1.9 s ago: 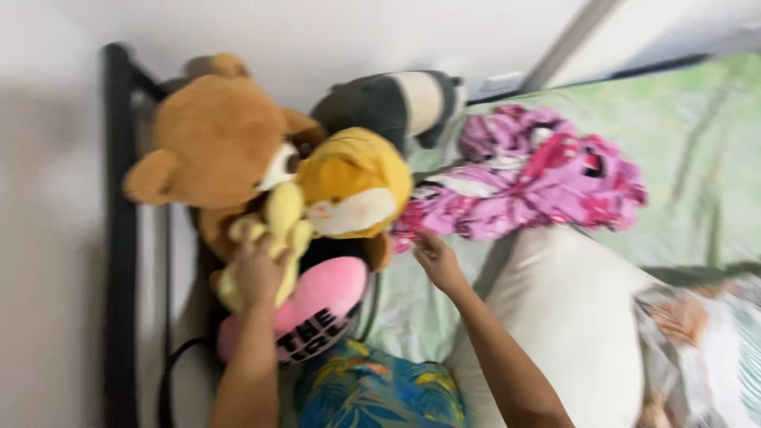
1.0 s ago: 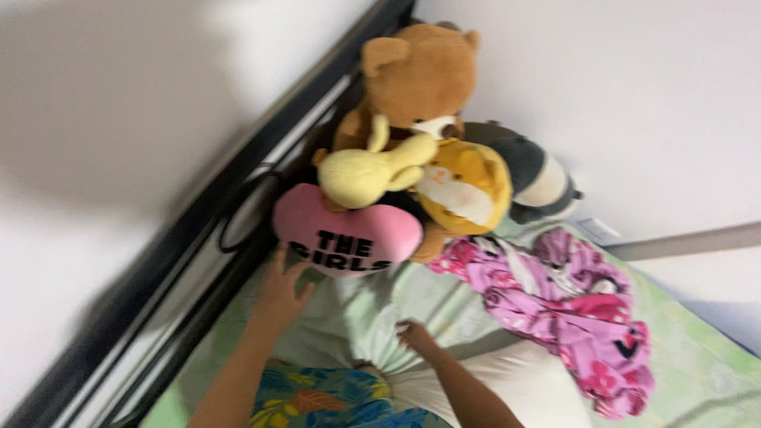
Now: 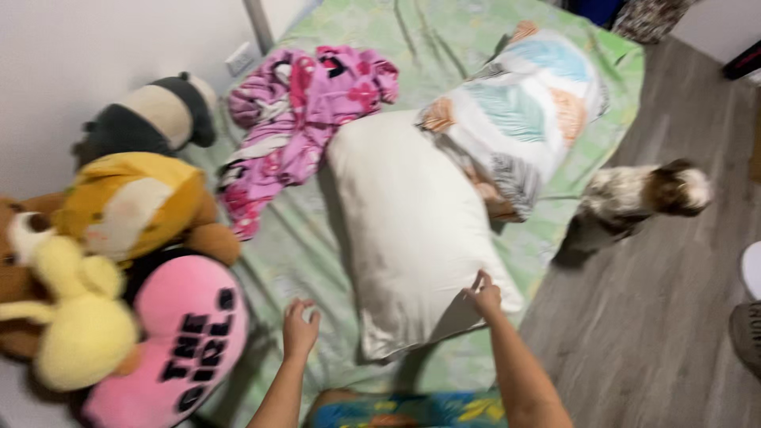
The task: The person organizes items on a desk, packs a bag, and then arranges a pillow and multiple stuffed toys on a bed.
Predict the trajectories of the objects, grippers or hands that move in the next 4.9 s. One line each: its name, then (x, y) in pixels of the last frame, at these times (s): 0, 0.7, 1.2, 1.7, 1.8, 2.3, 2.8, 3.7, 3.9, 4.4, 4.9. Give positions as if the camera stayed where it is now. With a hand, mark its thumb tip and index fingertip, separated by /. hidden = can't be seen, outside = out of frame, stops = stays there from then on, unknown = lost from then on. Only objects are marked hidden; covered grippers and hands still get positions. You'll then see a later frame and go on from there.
pink heart cushion: (176, 339) (176, 339) (176, 339) (176, 339) (176, 339) (176, 339) (176, 339) (176, 339) (163, 348) (101, 336) (83, 353)
plain white pillow: (410, 232) (454, 222) (616, 281) (686, 419) outside outside outside (259, 415) (254, 412) (266, 405) (266, 405)
left hand: (313, 312)/(307, 302) (425, 277)/(418, 280) (681, 299)/(675, 345) outside outside outside outside (308, 389)/(255, 397) (309, 388)/(257, 401) (283, 386)/(236, 414) (256, 387)/(214, 424)
right hand: (457, 288)/(481, 265) (511, 287)/(513, 291) (544, 243)/(538, 207) (636, 336)/(582, 346) (710, 347)/(640, 345) (503, 359)/(474, 356) (390, 357)/(383, 331) (176, 315)/(143, 285) (195, 315)/(182, 304) (114, 274)/(86, 255) (53, 281)/(5, 266)

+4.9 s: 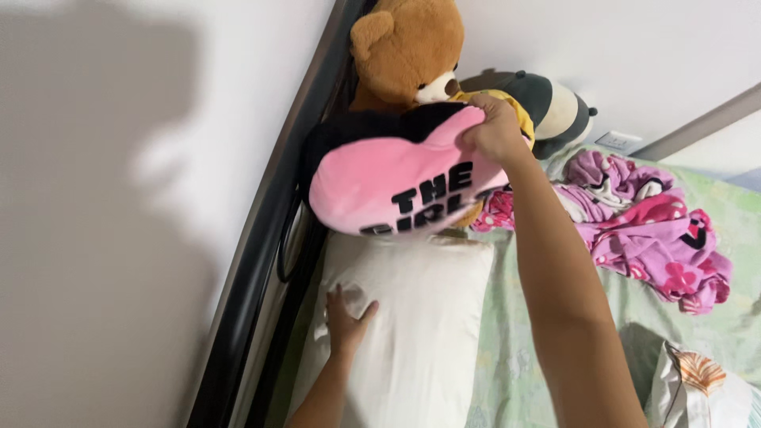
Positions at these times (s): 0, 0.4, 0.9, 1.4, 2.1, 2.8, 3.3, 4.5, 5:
pink heart cushion: (410, 178) (415, 169) (407, 161) (436, 203) stops
plain white pillow: (404, 339) (404, 339) (404, 339) (404, 339) (383, 390) (390, 374) stops
leaf-print pillow: (704, 390) (704, 390) (704, 390) (704, 390) (704, 390) (704, 390) (704, 390) (704, 390) outside
left hand: (379, 304)/(338, 279) (373, 224)/(336, 201) (344, 177)/(322, 158) (342, 259)/(307, 242) outside (472, 382)/(455, 362) (469, 378)/(470, 376) (492, 415)/(490, 420) outside
right hand: (462, 134)/(461, 99) (436, 136)/(444, 74) (425, 205)/(449, 200) (470, 338)/(487, 324) outside outside outside (538, 426)/(532, 413) outside

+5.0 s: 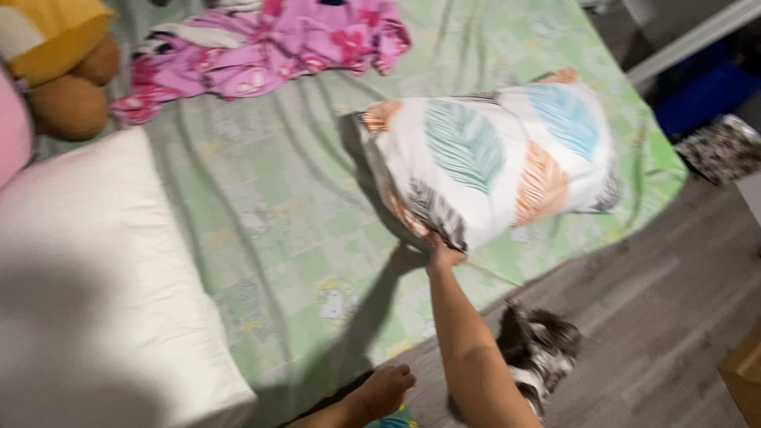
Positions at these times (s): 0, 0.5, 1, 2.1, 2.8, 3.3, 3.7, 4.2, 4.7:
leaf-print pillow: (490, 160) (555, 192) outside outside outside outside (3, 390) (32, 373) (13, 353)
left hand: (412, 386)/(413, 381) (463, 352)/(459, 343) outside outside outside outside outside outside outside
right hand: (434, 229)/(463, 242) (640, 241)/(642, 225) outside outside unknown

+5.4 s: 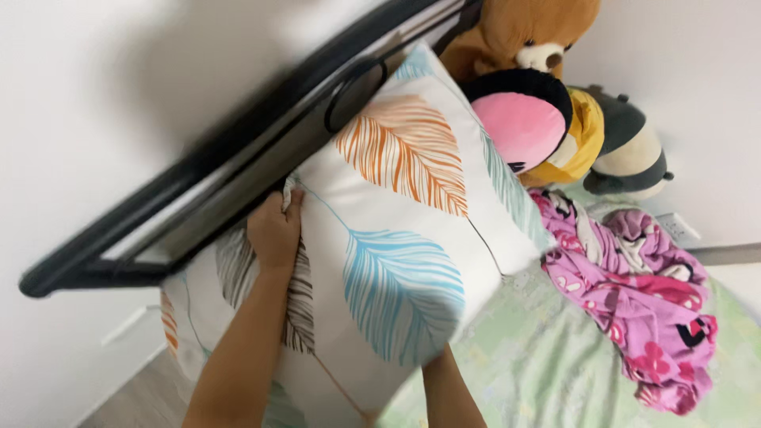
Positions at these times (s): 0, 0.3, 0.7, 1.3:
pink heart cushion: (514, 125) (514, 125) (499, 131) (544, 74)
leaf-print pillow: (363, 250) (380, 259) (382, 267) (387, 255)
left hand: (302, 196)/(287, 220) (315, 206)/(301, 224) (447, 270)/(426, 224) (434, 261)/(416, 216)
right hand: (416, 279)/(415, 272) (475, 282)/(479, 270) (503, 157)/(534, 96) (610, 33)/(613, 16)

